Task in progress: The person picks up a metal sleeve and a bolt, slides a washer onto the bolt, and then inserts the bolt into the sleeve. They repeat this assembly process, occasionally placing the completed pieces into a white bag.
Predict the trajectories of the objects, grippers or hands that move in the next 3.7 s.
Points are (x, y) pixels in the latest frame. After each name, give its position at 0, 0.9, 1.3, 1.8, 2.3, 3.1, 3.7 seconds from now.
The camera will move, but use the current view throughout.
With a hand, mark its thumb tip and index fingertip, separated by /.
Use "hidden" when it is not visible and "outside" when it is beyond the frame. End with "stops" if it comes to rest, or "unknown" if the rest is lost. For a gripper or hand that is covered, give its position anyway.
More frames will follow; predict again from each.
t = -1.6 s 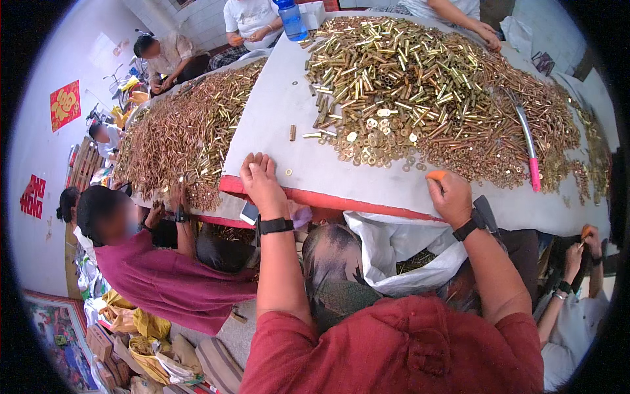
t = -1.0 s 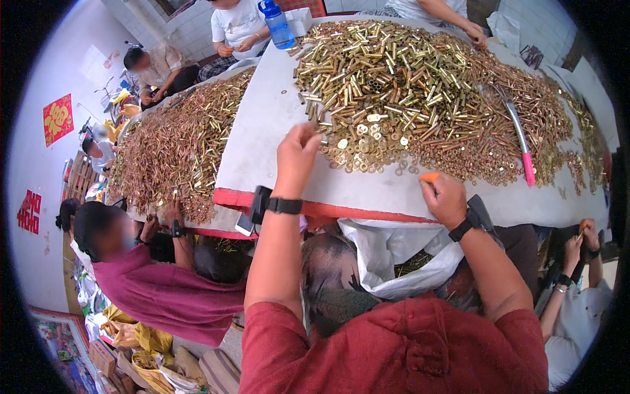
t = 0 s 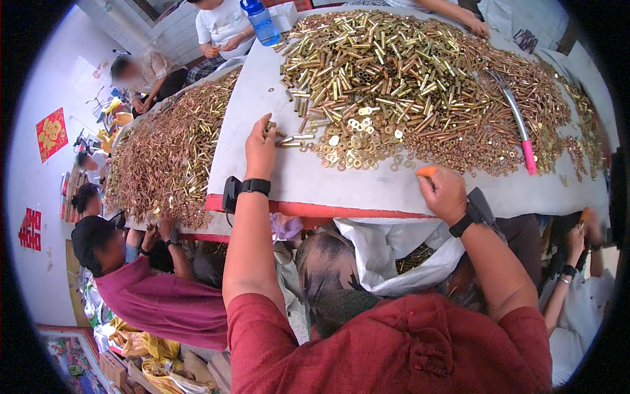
bunch of brass-coloured metal sleeves: (269, 129) (283, 139) hidden hidden hidden (354, 132) hidden
left hand: (273, 129)/(267, 112) (281, 144)/(276, 136) (303, 141)/(302, 135) (327, 146)/(312, 143) (347, 130)/(331, 129) (368, 133)/(361, 127) (406, 165)/(409, 148)
right hand: (421, 179)/(421, 174) (421, 179)/(422, 175) (422, 180)/(422, 175) (422, 179)/(422, 173) (418, 180)/(419, 175) (421, 184)/(421, 177) (396, 182)/(387, 148)

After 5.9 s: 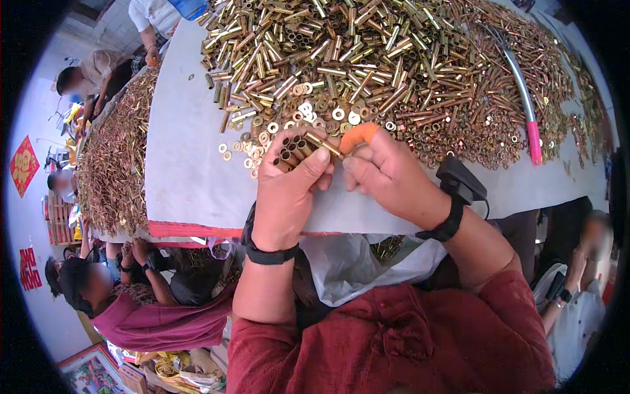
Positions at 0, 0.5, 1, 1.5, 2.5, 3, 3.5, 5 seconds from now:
bunch of brass-coloured metal sleeves: (292, 153) (281, 149) (321, 169) (320, 167) (319, 154) (339, 167) (346, 166) (345, 181)
brass-coloured expansion bolt: (326, 146) (310, 145) (342, 159) (341, 154) (339, 146) hidden hidden (372, 206)
flat metal washer: hidden hidden (350, 152) (346, 149) (342, 145) hidden hidden (385, 208)
left hand: (313, 142)/(309, 129) (306, 143)/(305, 133) (333, 171)/(326, 158) (334, 169)/(327, 155) (338, 158)/(329, 147) (353, 176)/(343, 160) (358, 171)/(348, 156) (366, 187)/(360, 176)
right hand: (346, 166)/(341, 149) (361, 167)/(358, 152) (355, 151)/(354, 143) (353, 150)/(346, 140) (370, 141)/(371, 129) (365, 166)/(368, 152) (367, 165)/(370, 149) (410, 127)/(407, 106)

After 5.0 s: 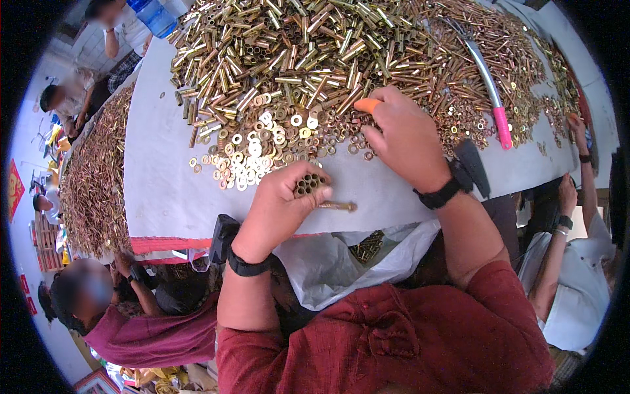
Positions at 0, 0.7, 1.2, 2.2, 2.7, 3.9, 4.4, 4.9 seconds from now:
bunch of brass-coloured metal sleeves: (308, 184) (287, 166) (282, 166) (247, 151) (243, 164) (260, 170) (283, 179) (281, 165)
brass-coloured expansion bolt: hidden (322, 140) (321, 142) (309, 151) (259, 156) hidden (302, 171) hidden
left hand: (329, 189)/(323, 178) (309, 166)/(307, 158) (303, 167)/(306, 150) (262, 144)/(264, 140) (254, 148)/(256, 146) (283, 167)/(277, 163) (302, 180)/(295, 173) (304, 169)/(299, 158)
right hand: (370, 126)/(365, 106) (331, 132)/(327, 112) (336, 126)/(335, 109) (322, 152)/(324, 135) (319, 170)/(322, 152) (318, 171)/(316, 158) (317, 165)/(309, 154) (312, 157)/(314, 142)

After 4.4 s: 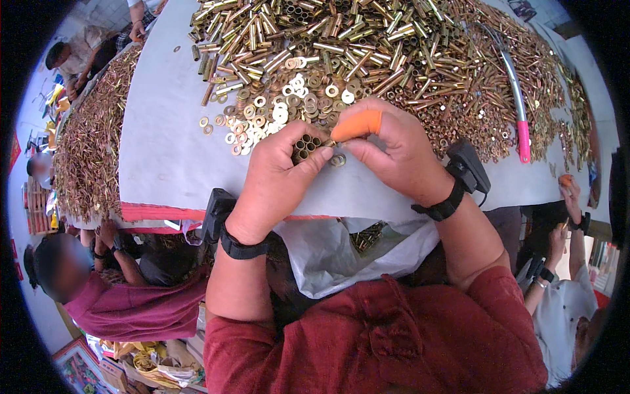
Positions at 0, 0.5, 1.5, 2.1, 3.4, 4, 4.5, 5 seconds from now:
bunch of brass-coloured metal sleeves: (307, 149) (309, 134) (304, 128) (299, 130) (305, 134) (283, 122) (278, 120) (312, 139)
brass-coloured expansion bolt: (330, 144) hidden hidden hidden (349, 184) stops
brass-coloured expansion bolt: hidden hidden hidden hidden (354, 111) (320, 119) (299, 119) (337, 130)
left hand: (328, 154)/(322, 145) (333, 142)/(328, 129) (330, 127)/(326, 125) (325, 128)/(324, 124) (335, 139)/(329, 127) (313, 121)/(311, 110) (295, 109)/(296, 108) (331, 143)/(323, 135)
right hand: (349, 139)/(343, 126) (352, 128)/(351, 114) (365, 115)/(347, 116) (353, 141)/(343, 128) (365, 110)/(364, 87) (343, 138)/(339, 129) (339, 148)/(346, 136) (357, 119)/(357, 115)

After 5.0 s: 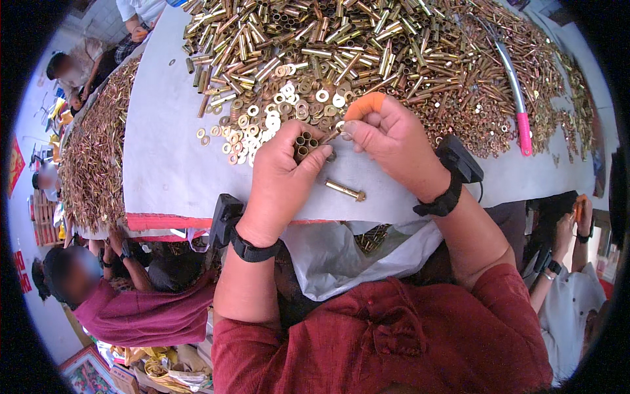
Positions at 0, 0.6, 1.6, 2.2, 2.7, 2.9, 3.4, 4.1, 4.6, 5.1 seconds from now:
bunch of brass-coloured metal sleeves: (305, 147) (305, 147) (298, 144) (307, 148) (305, 147) (310, 153) (297, 138) (304, 136) (296, 136) (295, 143)
brass-coloured expansion bolt: (330, 137) (330, 138) (327, 135) (335, 140) (334, 141) (332, 145) (328, 128) (348, 183) stops
brass-coloured expansion bolt: hidden hidden hidden hidden hidden hidden hidden (378, 84) (367, 104) (348, 118)
flat metal washer: (342, 127) (341, 132) (330, 133) (337, 139) (337, 140) (335, 136) (331, 126) (363, 188) stops
left hand: (325, 150)/(316, 143) (330, 150)/(322, 142) (324, 147)/(317, 143) (330, 153)/(323, 146) (328, 153)/(322, 144) (330, 156)/(324, 148) (324, 141)/(320, 137) (325, 140)/(323, 124) (325, 140)/(320, 130) (325, 144)/(320, 131)
right hand: (349, 124)/(349, 120) (346, 128)/(342, 123) (363, 146)/(367, 130) (352, 141)/(344, 125) (348, 141)/(347, 128) (344, 140)/(349, 135) (354, 113)/(342, 123) (404, 97)/(399, 85) (386, 94)/(377, 78) (367, 110)/(357, 96)

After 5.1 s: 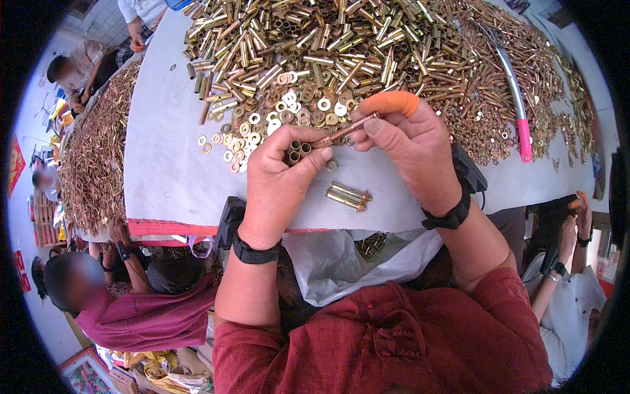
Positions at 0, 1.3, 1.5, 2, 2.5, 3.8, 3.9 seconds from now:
bunch of brass-coloured metal sleeves: (297, 152) (308, 157) (309, 158) (278, 144) (282, 145) (314, 155) (314, 155)
brass-coloured expansion bolt: (351, 128) (331, 149) (331, 149) (303, 129) hidden (341, 151) (341, 151)
flat metal washer: hidden (338, 146) (338, 146) (304, 128) hidden (339, 152) (339, 152)
left hand: (327, 153)/(323, 140) (330, 162)/(324, 149) (331, 163)/(325, 150) (301, 140)/(303, 136) (305, 142)/(304, 139) (334, 162)/(330, 153) (335, 161)/(330, 153)
right hand: (370, 120)/(360, 106) (344, 144)/(341, 136) (345, 141)/(340, 133) (363, 136)/(354, 118) (344, 159)/(344, 149) (357, 151)/(346, 137) (358, 150)/(346, 135)

